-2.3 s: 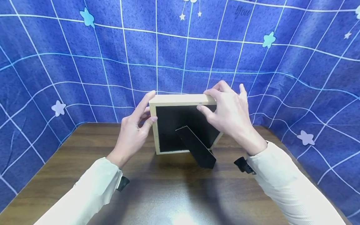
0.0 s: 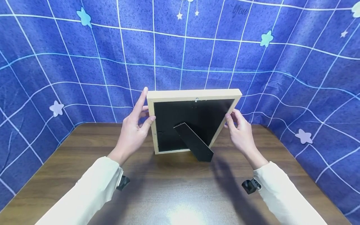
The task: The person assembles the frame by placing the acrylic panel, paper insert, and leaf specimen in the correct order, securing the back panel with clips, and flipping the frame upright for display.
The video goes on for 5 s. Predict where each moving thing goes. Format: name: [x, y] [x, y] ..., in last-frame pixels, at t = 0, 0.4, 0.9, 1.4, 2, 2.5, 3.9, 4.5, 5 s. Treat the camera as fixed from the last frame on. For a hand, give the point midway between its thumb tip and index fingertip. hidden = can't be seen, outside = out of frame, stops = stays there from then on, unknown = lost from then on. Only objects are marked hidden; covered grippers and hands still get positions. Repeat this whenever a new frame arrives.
wooden picture frame with black stand: [187, 122] [187, 122] [187, 121] [188, 124] [188, 125] [189, 126] [194, 126] [197, 125] [197, 125]
left hand: [146, 103] [147, 102] [147, 101] [147, 105] [148, 109] [148, 111] [167, 126] [175, 130] [179, 131]
right hand: [222, 113] [221, 122] [209, 152] [208, 172] [214, 153] [208, 170] [232, 109] [237, 99] [221, 102]

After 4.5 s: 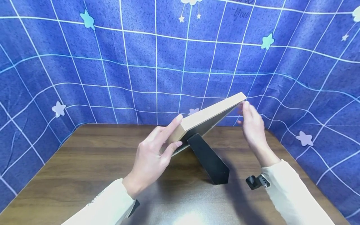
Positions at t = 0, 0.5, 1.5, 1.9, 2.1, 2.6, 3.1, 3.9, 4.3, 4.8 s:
wooden picture frame with black stand: [198, 127] [199, 127] [205, 129] [204, 130] [203, 131] [200, 131] [199, 133] [197, 135] stops
left hand: [177, 132] [181, 133] [195, 141] [196, 141] [199, 142] [208, 143] [203, 145] [203, 154] stops
right hand: [238, 102] [222, 104] [219, 105] [213, 108] [214, 107] [213, 108] [212, 117] [221, 116] [220, 116] [220, 123]

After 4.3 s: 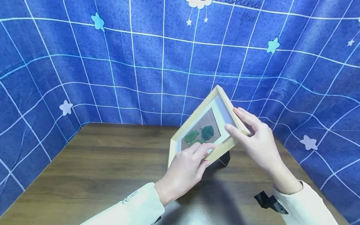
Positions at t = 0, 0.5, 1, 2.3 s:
wooden picture frame with black stand: [204, 136] [203, 136] [203, 141] [201, 145]
left hand: [208, 155] [209, 155] [179, 133] [161, 128]
right hand: [226, 117] [226, 124] [234, 120] [236, 113]

